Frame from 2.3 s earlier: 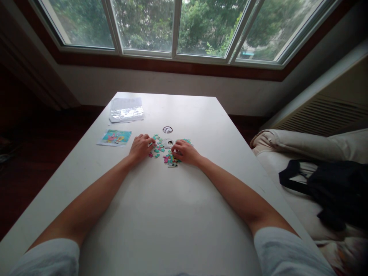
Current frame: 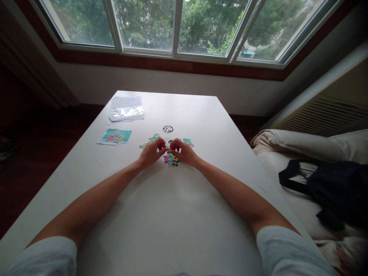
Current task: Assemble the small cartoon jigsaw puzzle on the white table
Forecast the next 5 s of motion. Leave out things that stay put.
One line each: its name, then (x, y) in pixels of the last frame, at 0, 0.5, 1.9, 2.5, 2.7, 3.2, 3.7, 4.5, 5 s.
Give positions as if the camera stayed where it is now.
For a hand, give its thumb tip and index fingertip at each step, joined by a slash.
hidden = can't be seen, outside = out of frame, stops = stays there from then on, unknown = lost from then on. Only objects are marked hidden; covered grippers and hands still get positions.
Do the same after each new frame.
small teal jigsaw piece: (167, 149) (164, 153) (166, 155) (166, 155) (166, 155) (167, 156) hidden hidden hidden
left hand: (166, 149)/(164, 148) (165, 154)/(162, 154) (166, 160)/(159, 155) (166, 160)/(159, 155) (166, 160)/(159, 155) (163, 152)/(157, 151) (155, 145)/(156, 146) (151, 156)/(149, 156) (153, 156)/(153, 156)
right hand: (169, 152)/(172, 149) (172, 149)/(169, 146) (170, 155)/(169, 153) (167, 155)/(167, 155) (167, 156)/(167, 155) (179, 145)/(175, 146) (178, 147)/(175, 148) stops

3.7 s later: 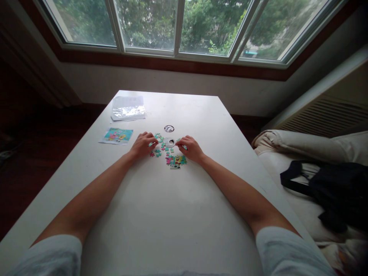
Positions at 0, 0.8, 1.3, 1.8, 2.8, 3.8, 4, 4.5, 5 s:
left hand: (156, 144)/(157, 145) (152, 155)/(151, 155) (154, 155)/(155, 155) (154, 155)/(154, 155) (152, 154)/(152, 151) (152, 156)/(152, 155) (153, 155)/(153, 155) (156, 154)/(154, 153) (155, 153)/(155, 151)

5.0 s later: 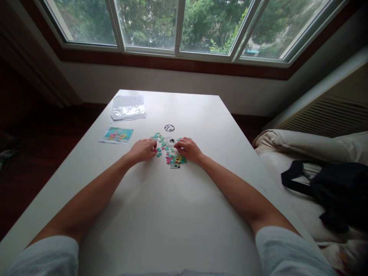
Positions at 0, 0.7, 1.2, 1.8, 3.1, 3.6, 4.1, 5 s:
small teal jigsaw piece: hidden (159, 153) (159, 151) (165, 152) (169, 156) (169, 155) (167, 156) hidden
left hand: (155, 152)/(155, 150) (156, 151)/(155, 151) (158, 154)/(156, 152) (164, 154)/(164, 154) (168, 160)/(164, 160) (169, 161)/(163, 162) (169, 162)/(164, 162) (161, 149)/(163, 146)
right hand: (178, 148)/(175, 149) (177, 148)/(174, 149) (178, 149)/(175, 149) (177, 149)/(175, 150) (172, 160)/(173, 155) (172, 160)/(173, 155) (173, 155)/(174, 154) (185, 138)/(185, 141)

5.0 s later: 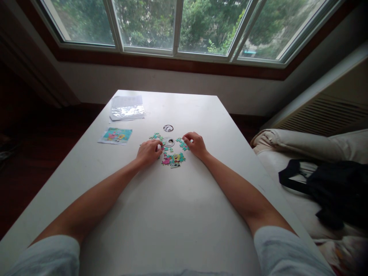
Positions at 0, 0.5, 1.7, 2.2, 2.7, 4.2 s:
left hand: (160, 149)/(162, 147) (162, 149)/(163, 147) (161, 149)/(163, 149) (163, 155)/(163, 155) stops
right hand: (184, 138)/(184, 141) (183, 138)/(183, 141) (172, 155)/(172, 154) (171, 161)/(170, 156) (171, 161)/(170, 156) (190, 139)/(189, 140)

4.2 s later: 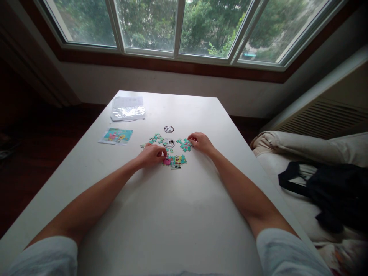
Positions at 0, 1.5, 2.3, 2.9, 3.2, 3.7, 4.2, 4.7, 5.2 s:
bunch of loose teal puzzle pieces: (156, 140) (158, 143) (158, 146) (156, 149) (151, 143) (155, 148) (156, 147) (150, 147) (150, 147)
left hand: (165, 157)/(165, 158) (164, 149)/(163, 136) (163, 149)/(166, 143) (162, 149)/(164, 150) (164, 153)/(169, 153) (163, 152)/(163, 151) (160, 149)/(162, 140) (159, 147)/(162, 143) (158, 146)/(162, 143)
right hand: (190, 140)/(189, 141) (176, 151)/(173, 142) (178, 150)/(174, 143) (179, 146)/(176, 142) (179, 148)/(174, 145) (179, 152)/(175, 148) (185, 143)/(182, 138) (197, 135)/(193, 133) (196, 141)/(195, 141)

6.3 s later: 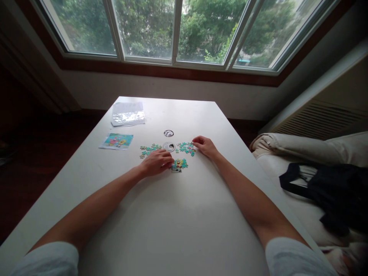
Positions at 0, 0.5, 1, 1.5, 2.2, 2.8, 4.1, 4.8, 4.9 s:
small teal jigsaw piece: (193, 143) (178, 146) (171, 152) (171, 156) stops
left hand: (172, 163)/(173, 165) (174, 175)/(178, 169) (173, 181)/(178, 170) (172, 181)/(178, 170) (173, 181)/(177, 170) (172, 180)/(177, 170) (152, 161)/(148, 161) (154, 164)/(158, 163) (154, 164)/(158, 162)
right hand: (193, 145)/(193, 143) (179, 148)/(179, 146) (174, 153)/(171, 152) (173, 157)/(171, 156) (173, 157)/(171, 158) (172, 157)/(171, 158) (176, 153)/(174, 155) stops

